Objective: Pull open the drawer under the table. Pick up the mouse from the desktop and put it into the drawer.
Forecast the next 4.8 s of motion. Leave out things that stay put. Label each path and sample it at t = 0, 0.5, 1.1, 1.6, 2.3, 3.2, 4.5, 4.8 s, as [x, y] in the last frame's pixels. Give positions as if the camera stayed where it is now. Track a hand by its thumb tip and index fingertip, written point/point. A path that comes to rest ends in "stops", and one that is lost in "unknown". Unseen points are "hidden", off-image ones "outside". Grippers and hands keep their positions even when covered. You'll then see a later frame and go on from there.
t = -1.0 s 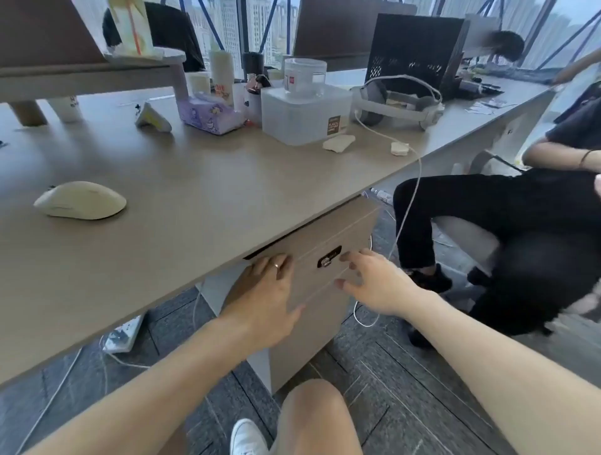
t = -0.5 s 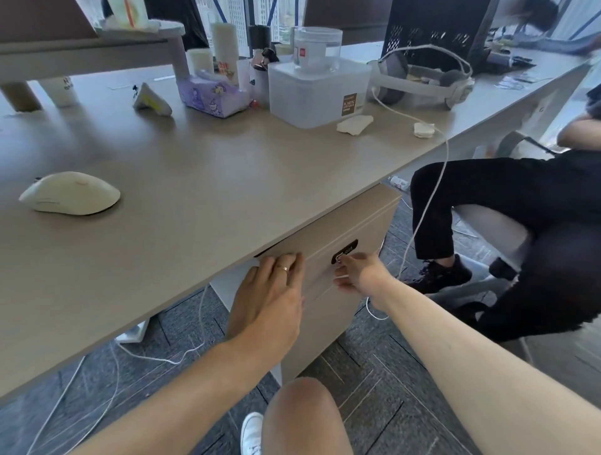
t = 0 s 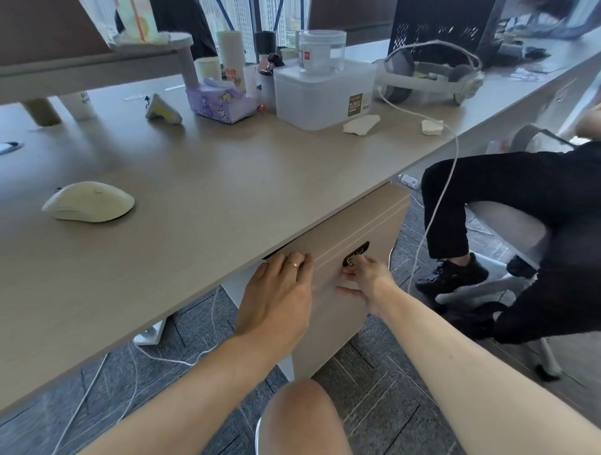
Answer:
light wooden drawer with black lock: [351, 253] [385, 291] [407, 309] [400, 306] [391, 319] stops
white computer mouse: [89, 202] [89, 202] [89, 202] [89, 202] [89, 202] [71, 200] [412, 262] [400, 270]
left hand: [306, 287]/[304, 260] [345, 303]/[312, 254] [359, 334]/[315, 259] [357, 333]/[312, 257] [145, 231]/[101, 184] [39, 261]/[17, 227] [338, 301]/[342, 254] [347, 310]/[328, 248]
right hand: [353, 260]/[346, 262] [431, 322]/[417, 318] [481, 364]/[470, 363] [481, 362]/[467, 362] [259, 224]/[276, 184] [64, 216]/[48, 187] [402, 283]/[398, 240] [390, 284]/[385, 247]

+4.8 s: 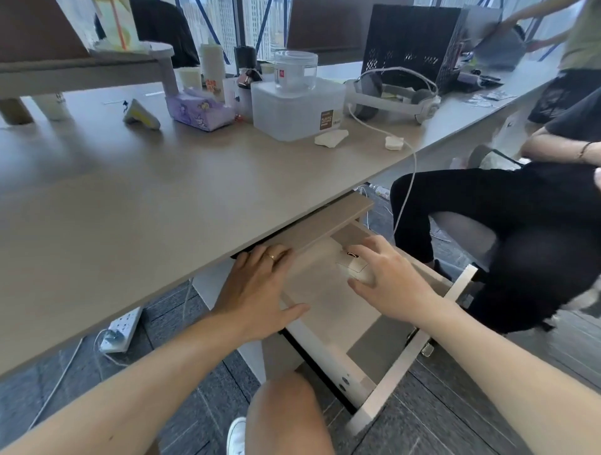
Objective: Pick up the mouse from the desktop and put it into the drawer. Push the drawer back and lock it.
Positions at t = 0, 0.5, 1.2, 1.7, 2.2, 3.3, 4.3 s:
light wooden drawer with black lock: [366, 328] [366, 328] [366, 328] [366, 328] [378, 321] [337, 271] [319, 257]
white computer mouse: [360, 269] [343, 281] [341, 282] [349, 288] [349, 288] [349, 288] hidden
left hand: [310, 305]/[295, 249] [311, 307]/[291, 255] [311, 309]/[290, 254] [310, 309]/[290, 254] [326, 328]/[293, 247] [303, 300]/[293, 253] [260, 295]/[287, 258]
right hand: [350, 282]/[347, 249] [341, 288]/[330, 265] [343, 294]/[331, 259] [346, 289]/[343, 247] [423, 313]/[457, 293] [342, 254]/[360, 247] [321, 261]/[331, 233]

